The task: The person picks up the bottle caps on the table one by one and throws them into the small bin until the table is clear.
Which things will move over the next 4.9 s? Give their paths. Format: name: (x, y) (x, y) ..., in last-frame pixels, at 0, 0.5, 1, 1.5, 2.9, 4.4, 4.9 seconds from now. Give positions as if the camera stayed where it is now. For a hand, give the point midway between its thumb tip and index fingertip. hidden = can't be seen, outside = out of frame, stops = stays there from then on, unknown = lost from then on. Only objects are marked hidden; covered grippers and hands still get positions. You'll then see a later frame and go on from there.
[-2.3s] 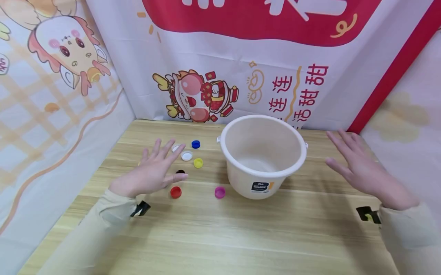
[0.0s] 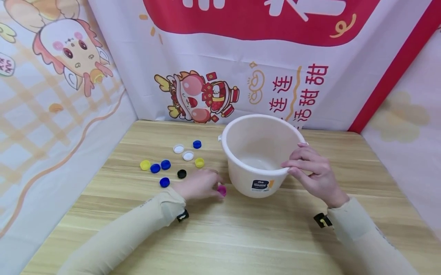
magenta bottle cap: (221, 191) (216, 190) (201, 175) (204, 145) (264, 118) (257, 160) (257, 160)
left hand: (221, 194) (216, 194) (204, 178) (206, 151) (263, 125) (209, 129) (187, 157)

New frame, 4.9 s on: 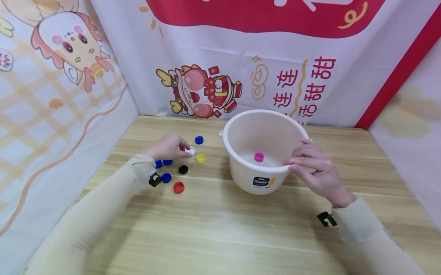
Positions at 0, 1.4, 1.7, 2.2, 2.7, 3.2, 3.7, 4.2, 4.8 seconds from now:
yellow bottle cap: (201, 158) (202, 157) (201, 158) (201, 158) (196, 132) (213, 101) (242, 96) (250, 104) (259, 116)
left hand: (188, 153) (203, 160) (202, 161) (202, 160) (199, 135) (217, 106) (245, 103) (254, 110) (260, 122)

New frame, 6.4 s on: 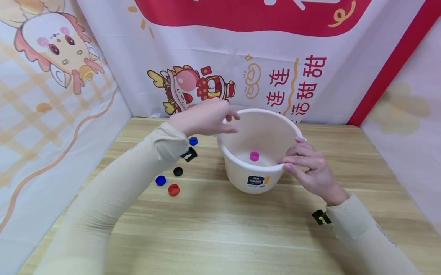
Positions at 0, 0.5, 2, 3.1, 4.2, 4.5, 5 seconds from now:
red bottle cap: (174, 189) (174, 189) (174, 189) (172, 189) (172, 190) (172, 190) (178, 176)
left hand: (236, 127) (199, 144) (174, 188) (174, 194) (174, 191) (174, 193) (180, 179)

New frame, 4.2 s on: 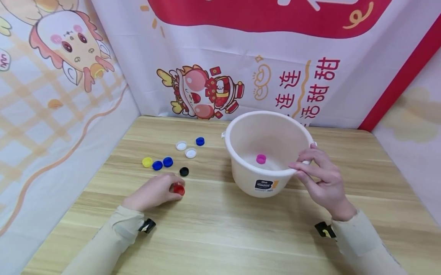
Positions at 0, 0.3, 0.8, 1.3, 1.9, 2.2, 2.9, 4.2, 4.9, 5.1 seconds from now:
red bottle cap: (178, 190) (179, 190) (185, 177) (198, 157) (218, 142) (230, 139) (251, 131) (260, 130) hidden hidden
left hand: (181, 191) (180, 193) (187, 179) (200, 160) (221, 145) (232, 142) (252, 135) (260, 134) (249, 131) (232, 132)

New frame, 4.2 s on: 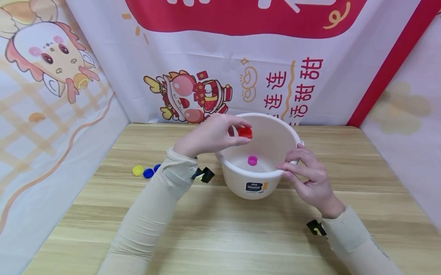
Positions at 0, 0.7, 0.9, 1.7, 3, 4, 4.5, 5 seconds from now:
left hand: (247, 136) (235, 134) (219, 135) (160, 170) (159, 188) (158, 188) (159, 189) (163, 187)

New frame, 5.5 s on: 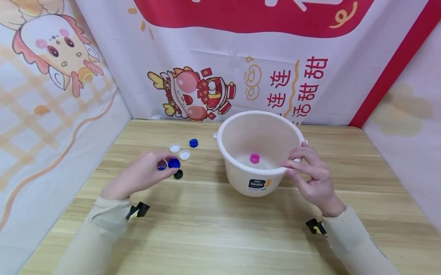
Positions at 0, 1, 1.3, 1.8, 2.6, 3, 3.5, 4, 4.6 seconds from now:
blue bottle cap: (174, 163) (227, 130) (242, 123) (256, 122) (255, 168) hidden hidden hidden hidden
left hand: (175, 166) (228, 135) (243, 127) (257, 124) (258, 127) (248, 124) (212, 129) (186, 150) (175, 171)

